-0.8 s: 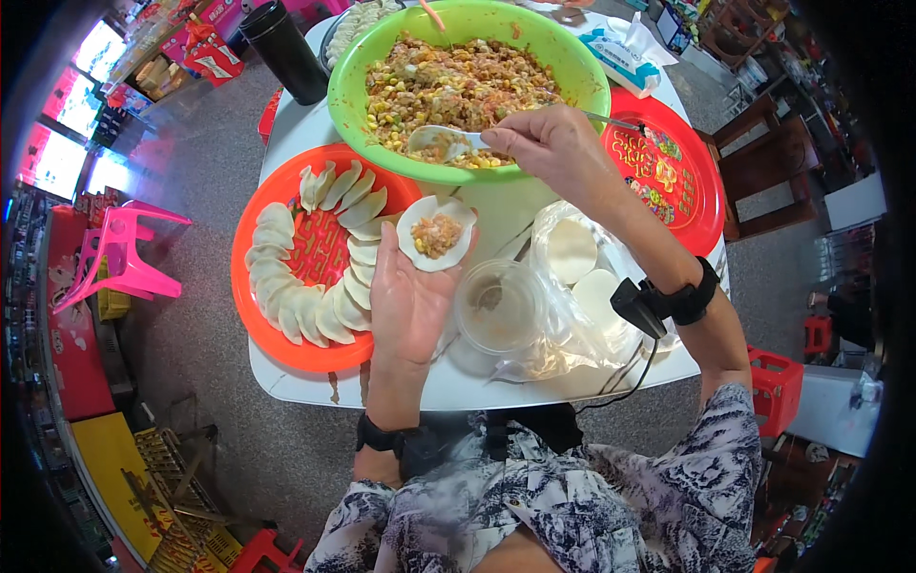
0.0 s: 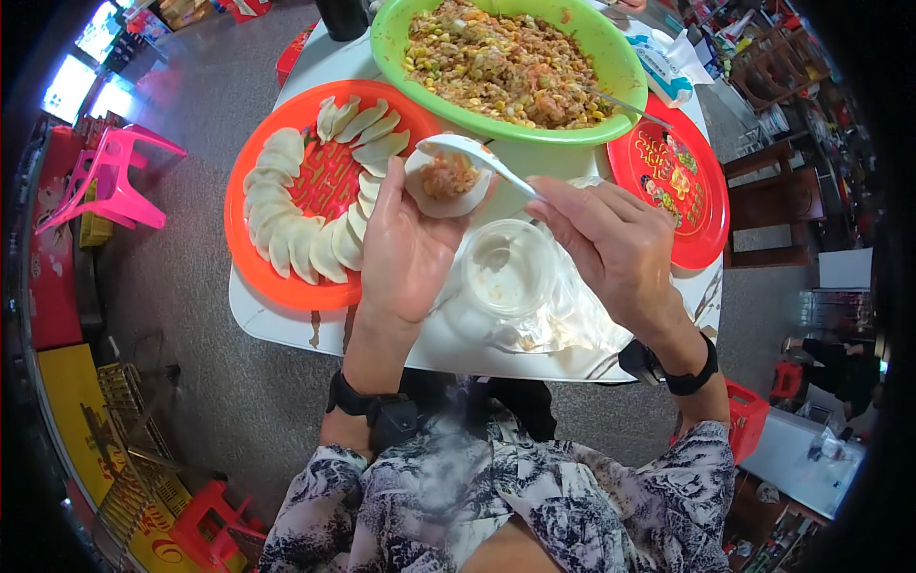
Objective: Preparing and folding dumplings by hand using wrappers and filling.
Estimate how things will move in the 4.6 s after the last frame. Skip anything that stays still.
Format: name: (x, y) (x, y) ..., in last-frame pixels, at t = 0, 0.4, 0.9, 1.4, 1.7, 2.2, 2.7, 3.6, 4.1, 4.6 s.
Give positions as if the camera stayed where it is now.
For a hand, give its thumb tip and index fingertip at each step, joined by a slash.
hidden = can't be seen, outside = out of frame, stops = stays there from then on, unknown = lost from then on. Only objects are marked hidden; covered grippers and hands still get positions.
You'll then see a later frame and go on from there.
white plastic spoon: (487, 159) (493, 165) (480, 141) (508, 97) (530, 121) stops
round dumpling wrapper with filling: (448, 179) (453, 186) (441, 181) (427, 201) (414, 255) (442, 340) (448, 356) (449, 358) (436, 333) (438, 326)
left hand: (386, 157)/(436, 139) (394, 160)/(440, 139) (382, 158)/(432, 140) (365, 180)/(428, 159) (341, 234)/(413, 203) (378, 313)/(446, 286) (406, 334)/(458, 304) (396, 338)/(452, 308) (389, 312)/(437, 287) (391, 304)/(438, 283)
right hand: (542, 213)/(542, 183) (559, 228)/(562, 196) (551, 195)/(556, 171) (537, 126)/(546, 124) (522, 202)/(511, 164) (473, 363)/(466, 320) (461, 369)/(456, 349) (468, 373)/(466, 346) (516, 299)/(525, 262) (488, 315)/(517, 265)

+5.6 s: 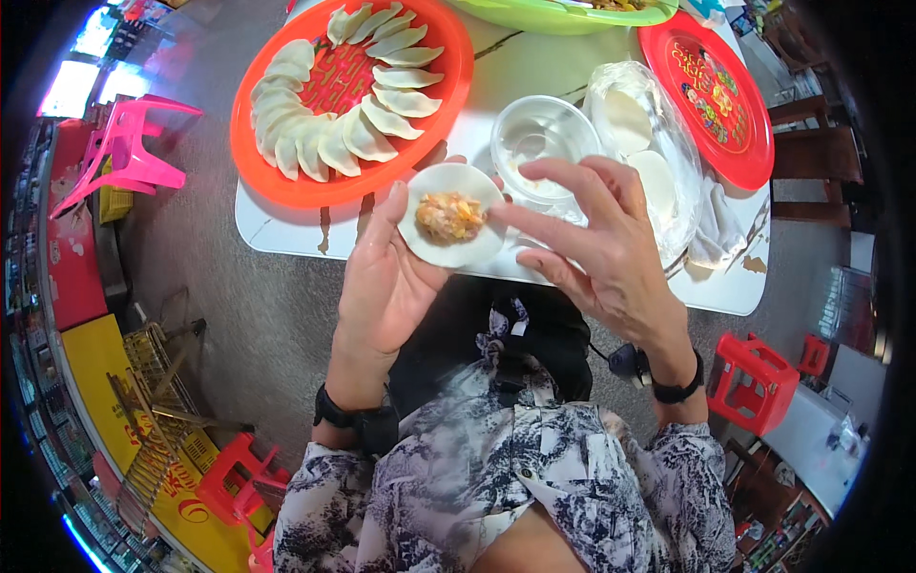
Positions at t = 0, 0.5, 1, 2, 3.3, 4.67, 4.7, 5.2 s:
round dumpling wrapper with filling: (452, 216) (456, 201) (456, 220) (469, 213) (437, 205) (462, 197) (463, 198) (466, 208)
left hand: (389, 182)/(452, 159) (397, 175)/(453, 149) (388, 187)/(459, 167) (389, 188)/(480, 160) (379, 184)/(436, 152) (397, 176)/(453, 143) (397, 177)/(456, 143) (374, 188)/(467, 159)
right hand: (526, 256)/(509, 218) (537, 259)/(529, 217) (542, 172)/(541, 150) (453, 259)/(446, 209) (525, 244)/(527, 197) (477, 303)/(481, 233) (471, 308)/(474, 237) (470, 298)/(470, 248)

